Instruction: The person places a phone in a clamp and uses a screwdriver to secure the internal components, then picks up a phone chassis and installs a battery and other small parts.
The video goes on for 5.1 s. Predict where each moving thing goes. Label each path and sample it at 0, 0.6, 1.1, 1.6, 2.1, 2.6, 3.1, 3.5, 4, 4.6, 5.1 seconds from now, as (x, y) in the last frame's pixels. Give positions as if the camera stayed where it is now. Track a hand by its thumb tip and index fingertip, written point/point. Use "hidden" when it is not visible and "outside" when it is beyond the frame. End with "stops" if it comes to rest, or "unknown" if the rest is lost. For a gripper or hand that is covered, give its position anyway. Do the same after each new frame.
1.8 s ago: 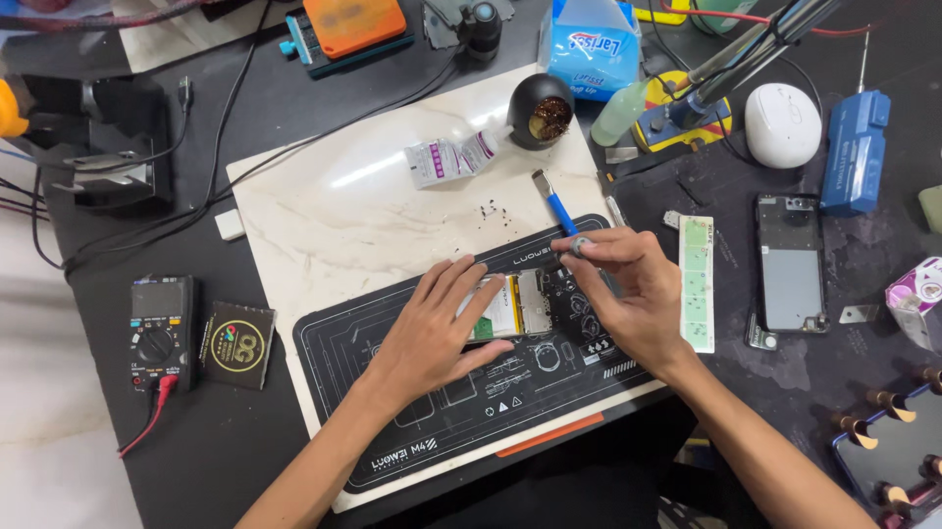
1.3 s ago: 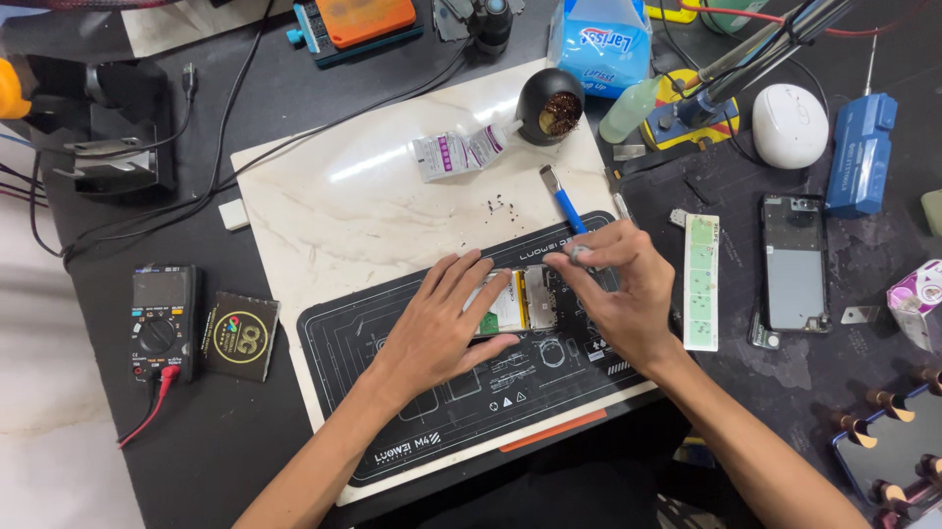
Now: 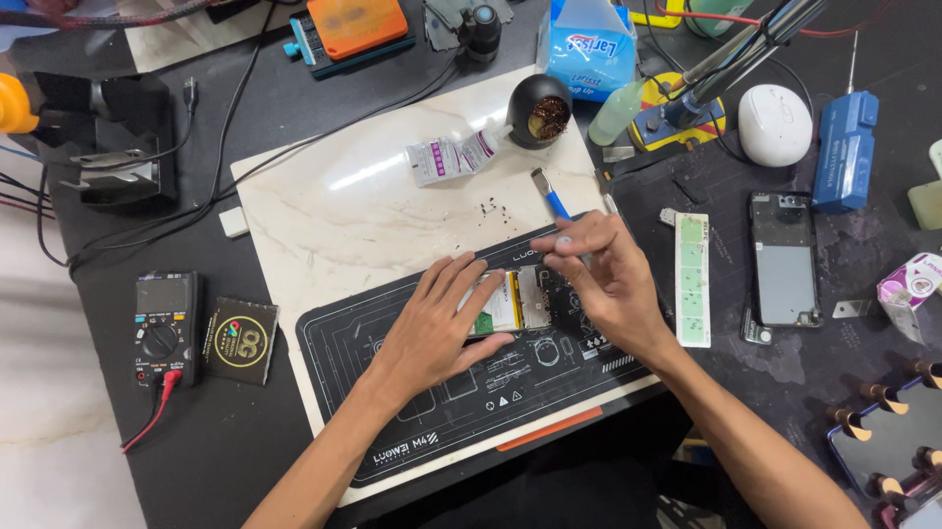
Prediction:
black precision screwdriver with silver cap: (555, 251) (557, 253) (560, 256) (531, 262) (542, 263) (551, 262) (706, 241) (842, 213) (684, 250) (565, 293) (568, 295)
left hand: (512, 341)/(496, 272) (510, 343)/(497, 271) (513, 337)/(502, 273) (521, 286)/(518, 265) (529, 284)/(527, 270) (534, 284)/(532, 274) (632, 286)/(624, 279) (699, 302)/(703, 292) (569, 310)/(545, 266) (524, 323)/(510, 270) (525, 321)/(512, 269)
right hand: (552, 261)/(561, 245) (550, 264)/(568, 247) (554, 271)/(575, 247) (552, 275)/(571, 254) (560, 277)/(576, 253) (575, 262)/(582, 242) (734, 235)/(771, 217) (888, 207)/(936, 205) (704, 249)/(746, 234) (576, 296)/(594, 277) (577, 298)/(596, 282)

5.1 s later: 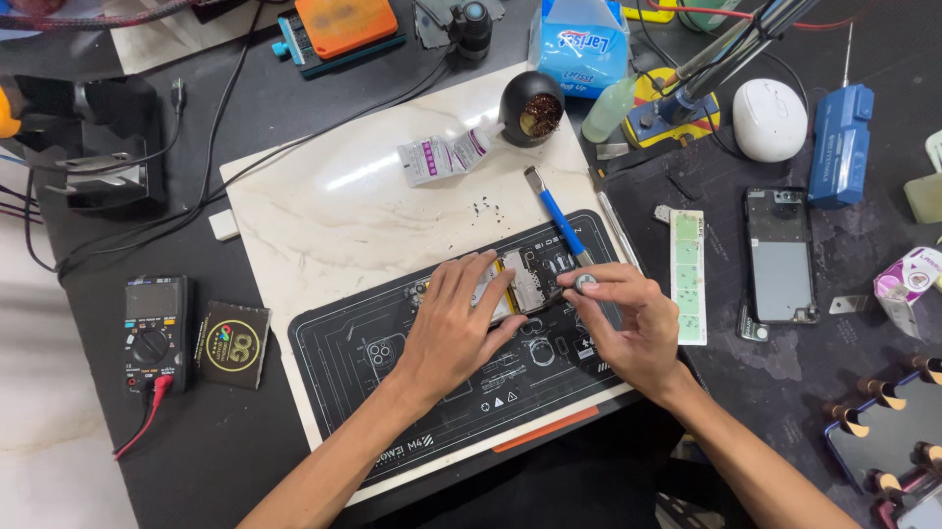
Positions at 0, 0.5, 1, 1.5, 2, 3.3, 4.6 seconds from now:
black precision screwdriver with silver cap: (564, 297) (561, 299) (561, 295) (569, 288) (551, 295) (544, 293) (560, 302)
right hand: (573, 299)/(592, 283) (572, 305)/(588, 289) (569, 299)/(585, 285) (581, 288)/(594, 279) (561, 301)/(564, 290) (560, 304)/(563, 290) (563, 317)/(582, 294)

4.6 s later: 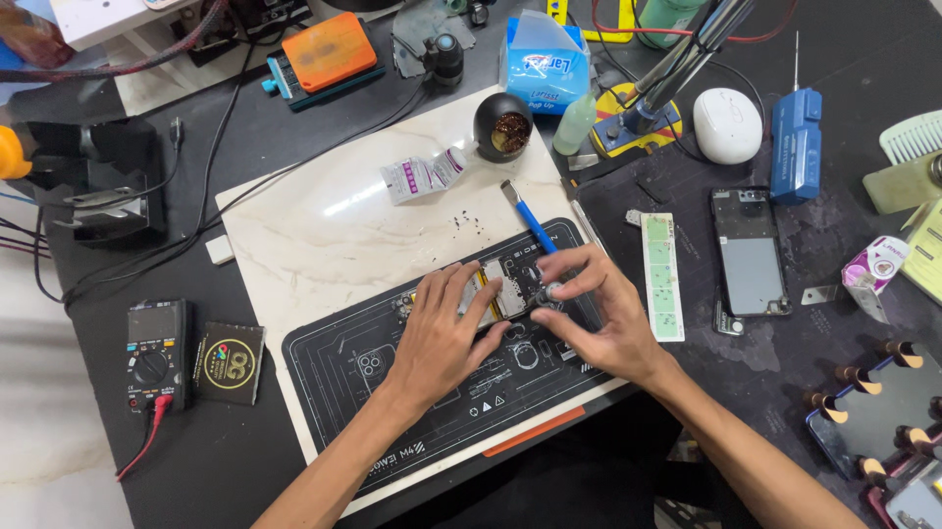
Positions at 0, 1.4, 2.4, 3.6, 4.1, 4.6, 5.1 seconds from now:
opened phone chassis with white battery: (471, 298) (461, 303) (461, 303) (476, 304) (479, 321) (480, 334) (487, 339)
black precision screwdriver with silver cap: (539, 301) (625, 251) (759, 209) (587, 249) (585, 245) stops
left hand: (505, 328)/(493, 280) (582, 294)/(581, 281) (573, 276)/(578, 259) (483, 313)/(468, 293) (471, 296)/(489, 254) (450, 281)/(515, 317) (456, 280)/(511, 306)
right hand: (543, 316)/(558, 292) (646, 245)/(670, 223) (780, 189)/(810, 171) (573, 256)/(574, 218) (528, 275)/(519, 227) (497, 308)/(481, 249) (497, 309)/(491, 250)

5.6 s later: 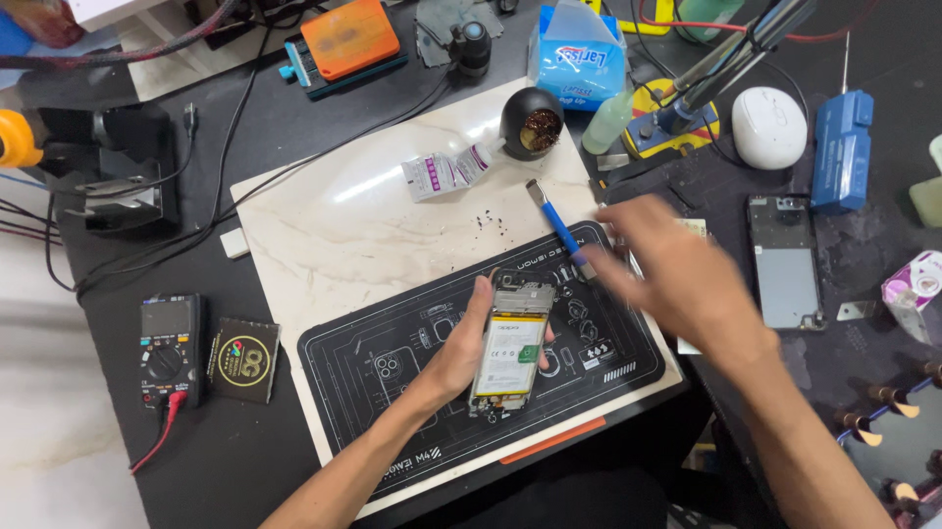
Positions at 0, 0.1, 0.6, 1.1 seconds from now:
black precision screwdriver with silver cap: (626, 251) (626, 251) (636, 251) (573, 285)
left hand: (480, 282)/(548, 307) (474, 275)/(552, 315) (460, 272)/(544, 307) (469, 279)/(533, 288)
right hand: (590, 261)/(601, 226) (627, 238)/(648, 232) (633, 248)/(646, 250) (584, 305)/(577, 272)

